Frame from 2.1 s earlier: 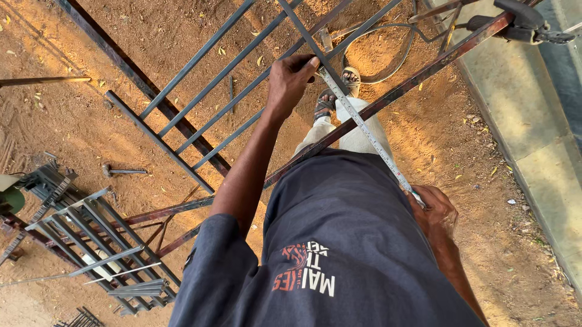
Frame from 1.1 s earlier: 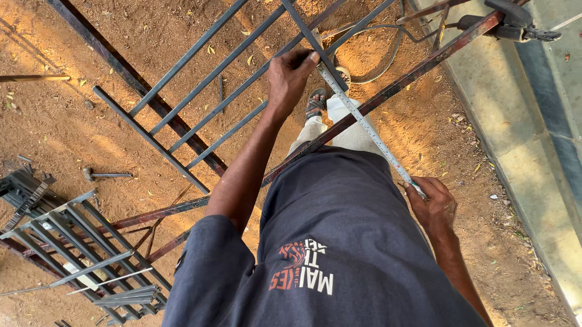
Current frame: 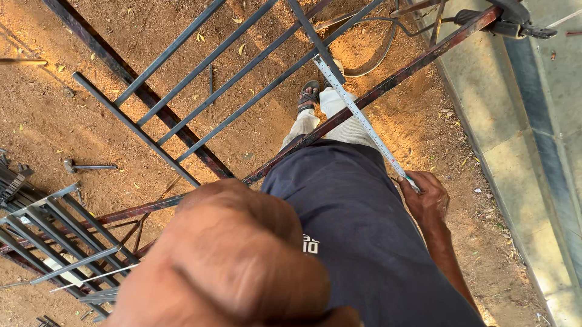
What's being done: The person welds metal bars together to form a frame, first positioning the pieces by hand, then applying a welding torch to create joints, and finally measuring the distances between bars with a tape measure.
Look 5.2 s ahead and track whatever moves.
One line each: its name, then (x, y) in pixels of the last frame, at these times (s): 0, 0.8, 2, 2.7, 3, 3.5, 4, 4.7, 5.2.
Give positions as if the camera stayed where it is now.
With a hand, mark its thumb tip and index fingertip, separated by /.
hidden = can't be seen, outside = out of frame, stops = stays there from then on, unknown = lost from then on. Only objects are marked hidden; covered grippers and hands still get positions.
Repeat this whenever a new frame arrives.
tape measure: (415, 185) (413, 186) (408, 188) (406, 188) (406, 188) (405, 122) (366, 48) (370, 33) (372, 33)
short metal crossbar: (311, 34) (311, 34) (297, 16) (293, 14) (293, 11) outside outside outside outside
left hand: outside/(294, 307) (291, 260)/(325, 219) (310, 40)/(305, 35) (306, 39)/(302, 33) (308, 39)/(303, 32) (253, 110)/(234, 109) (217, 143)/(227, 140) (231, 117)/(223, 126) (309, 16)/(300, 22)
right hand: (401, 180)/(406, 173) (399, 178)/(404, 171) (396, 183)/(401, 175) (394, 179)/(397, 172) (395, 181)/(398, 174) (393, 125)/(395, 112) (360, 58)/(353, 44) (364, 44)/(358, 33) (370, 42)/(364, 30)

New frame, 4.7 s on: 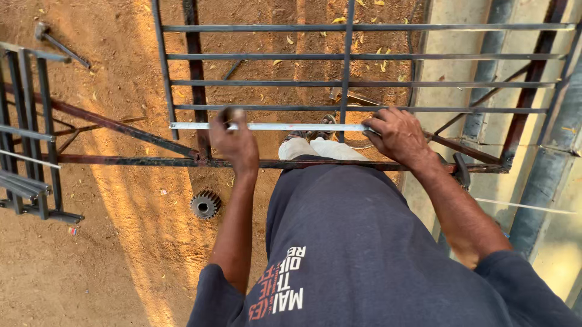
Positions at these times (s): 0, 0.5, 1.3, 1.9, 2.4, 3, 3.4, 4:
tape measure: (373, 130) (374, 131) (404, 131) stops
short metal crossbar: (347, 59) (348, 56) (356, 58) (359, 58) stops
left hand: (242, 111)/(230, 112) (344, 89)/(335, 87) (354, 89)/(344, 69) (362, 89)/(349, 77) (367, 88)/(357, 83) stops
right hand: (365, 134)/(366, 124) (369, 135)/(370, 125) (399, 136)/(399, 125) (398, 135)/(399, 126) stops

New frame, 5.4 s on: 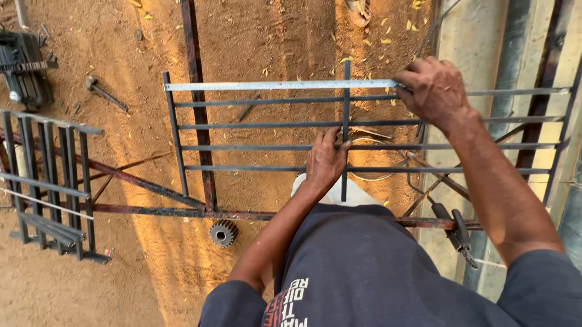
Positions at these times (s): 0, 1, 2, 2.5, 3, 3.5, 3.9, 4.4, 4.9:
tape measure: (405, 85) (400, 88) (336, 236) (335, 226) (333, 225) (334, 226) (330, 222) (330, 220) (309, 212)
short metal crossbar: (346, 130) (344, 129) (337, 136) (337, 142) (337, 144) (338, 146) (336, 140) stops
left hand: (349, 144)/(339, 129) (343, 145)/(336, 130) (344, 148)/(343, 135) (344, 149)/(345, 135) (345, 154)/(345, 137) (344, 157)/(343, 137) (341, 155)/(340, 135) (340, 153)/(338, 134) (301, 187)/(301, 176)
right hand: (395, 91)/(396, 82) (396, 92)/(396, 83) (332, 231)/(340, 229) (331, 218)/(339, 216) (330, 218)/(338, 215) (330, 218)/(337, 216) (328, 217)/(335, 216) (327, 217)/(332, 215) (299, 217)/(314, 202)

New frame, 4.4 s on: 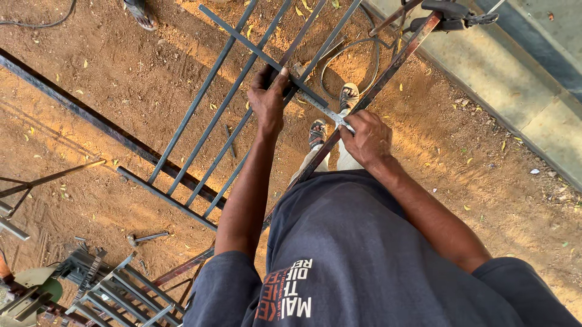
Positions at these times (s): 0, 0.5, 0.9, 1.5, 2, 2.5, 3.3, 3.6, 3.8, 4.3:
tape measure: (348, 127) (319, 136) (253, 118) (231, 49) hidden hidden hidden hidden hidden hidden
black welding electrode holder: (449, 17) (449, 17) (449, 17) (452, 11) (452, 6) outside (425, 61) (408, 65) (404, 66) (405, 70)
left hand: (287, 66)/(273, 58) (288, 124)/(285, 121) (272, 113)/(265, 105) (287, 71)/(238, 33) (284, 72)/(232, 34) (282, 71)/(235, 33) (278, 70)/(243, 49) (279, 70)/(247, 52) (280, 69)/(250, 53) (284, 68)/(250, 51)
right hand: (342, 128)/(346, 122) (314, 148)/(314, 126) (390, 75)/(398, 60) outside outside outside (420, 93)/(415, 40) (405, 96)/(400, 40) (402, 98)/(395, 44) (404, 101)/(394, 52)

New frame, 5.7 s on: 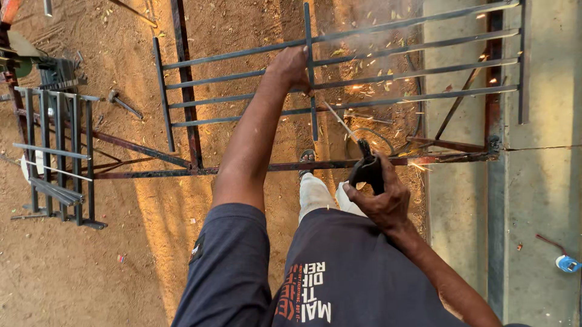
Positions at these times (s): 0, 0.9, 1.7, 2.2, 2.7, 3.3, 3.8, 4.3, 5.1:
black welding electrode holder: (368, 172) (376, 176) (382, 181) (387, 183) (395, 187) (433, 200) (430, 131) (424, 118) (388, 125)
short metal crossbar: (311, 72) (324, 74) (332, 76) (337, 78) (344, 84) (356, 97) (356, 84) (360, 81) (352, 75)
left hand: (309, 91)/(304, 63) (310, 74)/(309, 68) (324, 96)/(318, 56) (324, 92)/(322, 60) (331, 103)/(325, 67) (342, 85)/(337, 79) (358, 89)/(351, 67) (373, 85)/(370, 69) (376, 97)/(363, 66)
right hand: (347, 188)/(378, 151) (355, 193)/(384, 156) (363, 198)/(387, 162) (367, 201)/(393, 164) (375, 206)/(400, 169) (408, 207)/(434, 179) (421, 143)/(460, 112) (412, 130)/(446, 100) (386, 141)/(405, 110)

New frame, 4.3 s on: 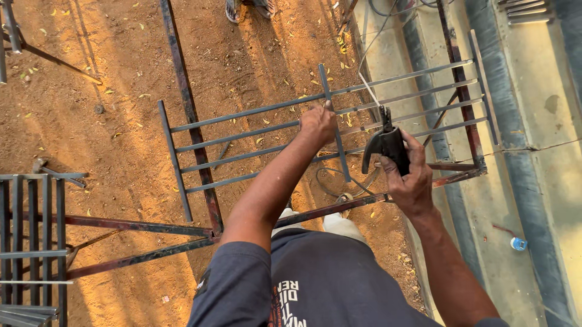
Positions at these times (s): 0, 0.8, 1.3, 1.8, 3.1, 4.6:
black welding electrode holder: (388, 147) (358, 157) (341, 163) (339, 162) (341, 161) (452, 196)
left hand: (328, 123)/(322, 109) (334, 132)/(317, 107) (301, 123)/(291, 111) (303, 122)/(286, 108) (302, 123)/(289, 110) (285, 124)/(272, 111)
right hand: (381, 158)/(402, 131) (358, 170)/(371, 142) (345, 175)/(348, 148) (342, 174)/(346, 146) (343, 174)/(348, 146) (432, 186)/(473, 191)

